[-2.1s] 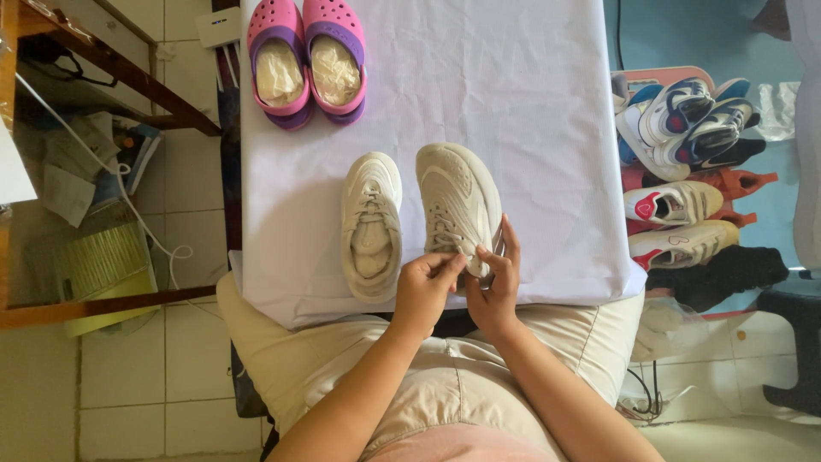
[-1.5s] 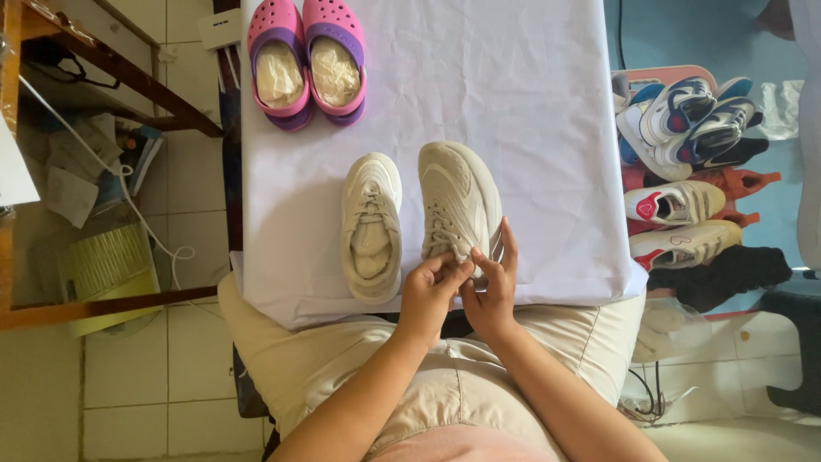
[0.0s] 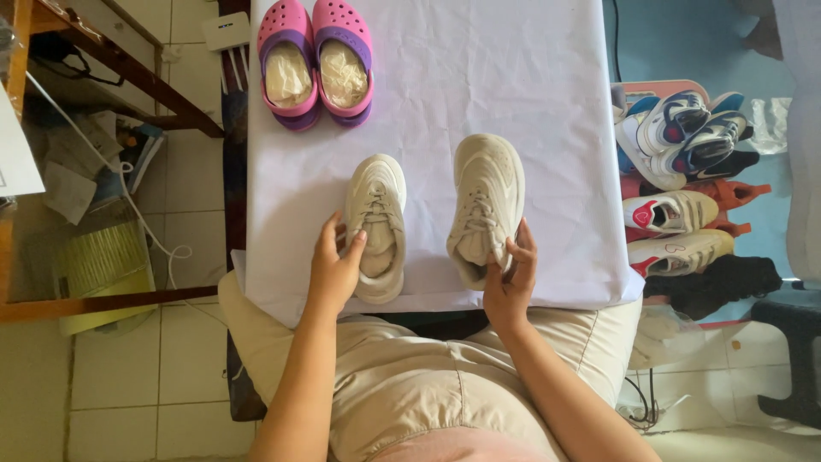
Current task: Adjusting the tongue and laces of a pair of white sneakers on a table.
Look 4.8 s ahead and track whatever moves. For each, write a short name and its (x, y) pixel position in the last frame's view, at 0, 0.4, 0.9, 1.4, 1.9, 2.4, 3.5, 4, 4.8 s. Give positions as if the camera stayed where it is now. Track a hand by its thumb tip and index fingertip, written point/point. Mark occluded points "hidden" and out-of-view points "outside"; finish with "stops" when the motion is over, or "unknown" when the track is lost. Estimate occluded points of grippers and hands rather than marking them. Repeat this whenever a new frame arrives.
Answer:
white lace-up sneaker: (376, 227) (377, 227) (407, 206) (463, 208) (451, 208) (452, 213) (452, 212) (367, 209) (413, 203)
white lace-up sneaker: (485, 210) (475, 225) (468, 226) stops
left hand: (364, 233)/(340, 214) (357, 237)/(350, 216) (374, 233)/(370, 200) (454, 276)/(419, 204) (466, 268)/(401, 193) (456, 266)/(402, 191) (460, 284)/(408, 212) (393, 248)/(344, 217) (422, 273)/(368, 196)
right hand: (495, 253)/(507, 244) (508, 247)/(512, 243) (496, 252)/(506, 234) (464, 271)/(484, 228) (453, 276)/(477, 231) (460, 278)/(475, 244) (458, 274)/(472, 243) (487, 256)/(516, 225) (483, 259)/(501, 226)

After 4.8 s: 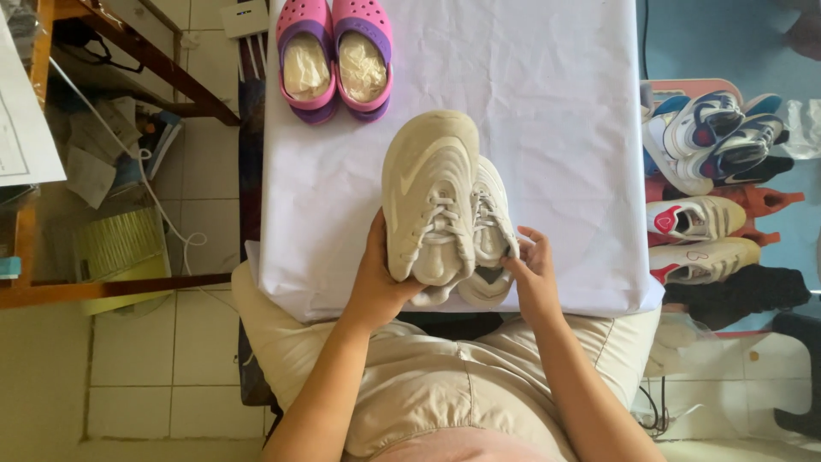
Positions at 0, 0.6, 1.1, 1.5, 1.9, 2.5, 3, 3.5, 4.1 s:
white lace-up sneaker: (431, 205) (418, 205) (410, 221) (401, 222) stops
left hand: (438, 278)/(386, 196) (439, 261)/(383, 207) (428, 254)/(373, 230) (406, 260)/(370, 225) (481, 246)/(481, 241) (477, 239)/(473, 236) stops
right hand: (500, 263)/(519, 230) (509, 258)/(522, 237) (523, 266)/(531, 252) (518, 263)/(524, 251) (513, 264)/(518, 253) (510, 260)/(515, 255) (506, 260)/(514, 252) (507, 260)/(506, 219) (508, 255)/(502, 231)

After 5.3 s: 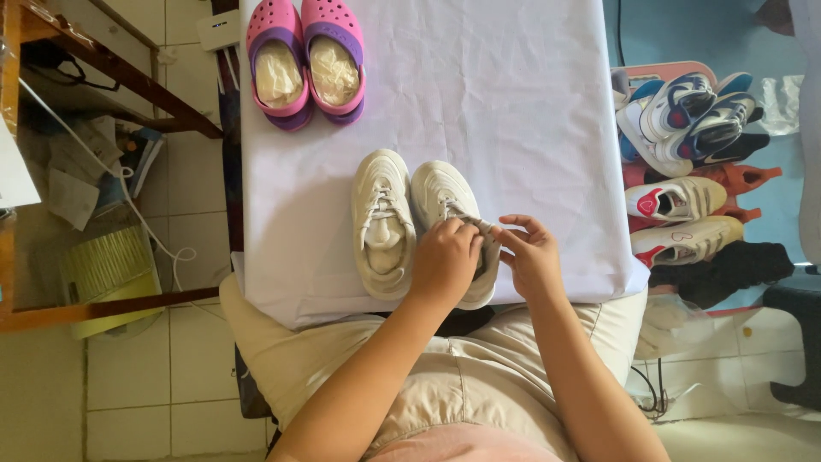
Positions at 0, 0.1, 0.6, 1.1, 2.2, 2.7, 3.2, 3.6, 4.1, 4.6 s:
white lace-up sneaker: (453, 223) (452, 223) (451, 222) (450, 222) (451, 230) (450, 230) (449, 231) (450, 232) (448, 232) (474, 211)
left hand: (476, 243)/(475, 236) (476, 244)/(475, 235) (480, 230)/(474, 231) (476, 252)/(473, 245) (446, 248)/(450, 244) (455, 248)/(440, 231) (444, 253)/(433, 235) (437, 246)/(431, 233) (447, 254)/(436, 247) (462, 258)/(456, 238)
right hand: (495, 228)/(501, 221) (493, 229)/(501, 221) (478, 245)/(499, 220) (482, 246)/(492, 231) (487, 238)/(487, 241) (482, 244)/(481, 253) (484, 247)/(481, 250) (475, 246)/(475, 243) (478, 243)/(491, 235) (505, 248)/(511, 253)

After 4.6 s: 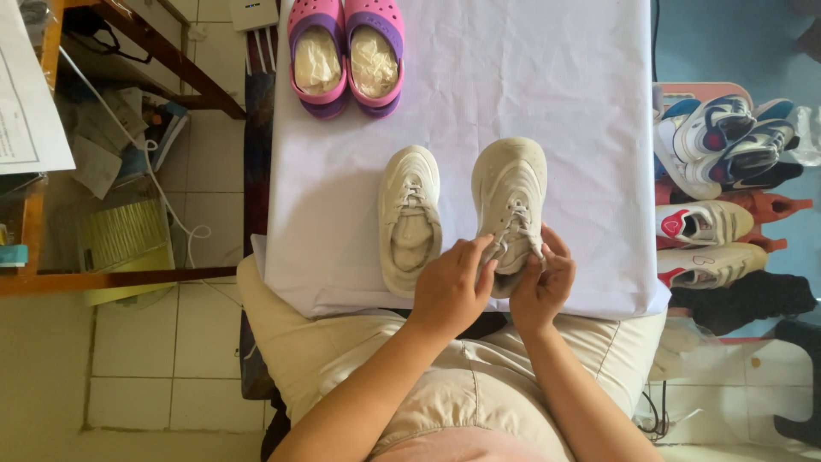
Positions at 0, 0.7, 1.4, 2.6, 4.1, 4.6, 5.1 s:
white lace-up sneaker: (509, 214) (506, 221) (502, 221) (496, 221) stops
left hand: (493, 261)/(489, 240) (467, 246)/(466, 219) (495, 270)/(464, 199) (491, 272)/(458, 202) (492, 270)/(458, 200) (490, 271)/(457, 200) (481, 256)/(455, 203)
right hand: (536, 255)/(541, 260) (530, 261)/(535, 264) (523, 266)/(539, 257) (526, 257)/(530, 270) (530, 255)/(532, 252) (536, 252)/(537, 252) (500, 277)/(536, 223)

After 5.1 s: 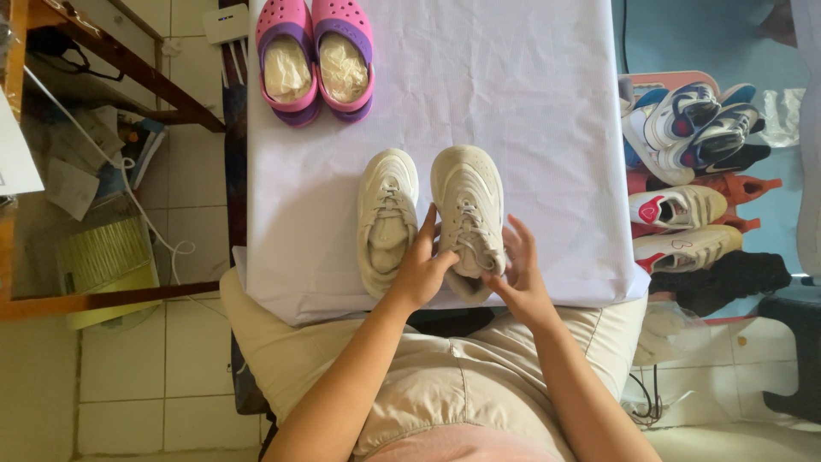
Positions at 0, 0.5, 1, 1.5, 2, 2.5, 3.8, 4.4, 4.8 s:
left hand: (458, 254)/(431, 203) (463, 255)/(463, 221) (465, 258)/(466, 241) (476, 253)/(479, 236) (497, 249)/(489, 232) (492, 243)/(491, 240) (478, 247)/(473, 218) (484, 244)/(477, 237) (487, 236)/(479, 235)
right hand: (479, 273)/(511, 218) (484, 260)/(496, 237) (497, 248)/(511, 226) (513, 245)/(529, 235) (509, 245)/(528, 234) (505, 246)/(518, 228) (499, 252)/(494, 244) (493, 239)/(497, 235) (492, 234)/(506, 232)

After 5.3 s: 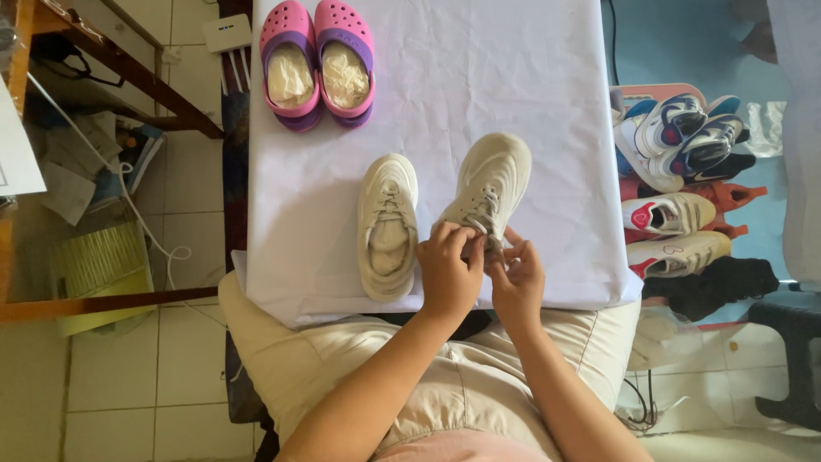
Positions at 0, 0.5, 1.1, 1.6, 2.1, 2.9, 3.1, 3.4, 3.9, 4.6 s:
white lace-up sneaker: (485, 203) (485, 197) (478, 199) (467, 201) (462, 209) (464, 203) (470, 204) (483, 205) (468, 204) (467, 197)
left hand: (482, 236)/(476, 238) (483, 238)/(470, 237) (483, 253)/(482, 244) (486, 263)/(476, 244) (497, 277)/(483, 249) (479, 252)/(484, 247) (478, 253)/(479, 245) (483, 252)/(482, 243) (475, 255)/(469, 250) (471, 243)/(449, 249)
right hand: (495, 254)/(503, 259) (487, 253)/(499, 260) (488, 254)/(499, 260) (481, 259)/(493, 263) (481, 260)/(491, 267) (487, 252)/(497, 260) (482, 255)/(495, 263) (487, 260)/(498, 263) (473, 260)/(490, 266) (475, 263)/(490, 268)

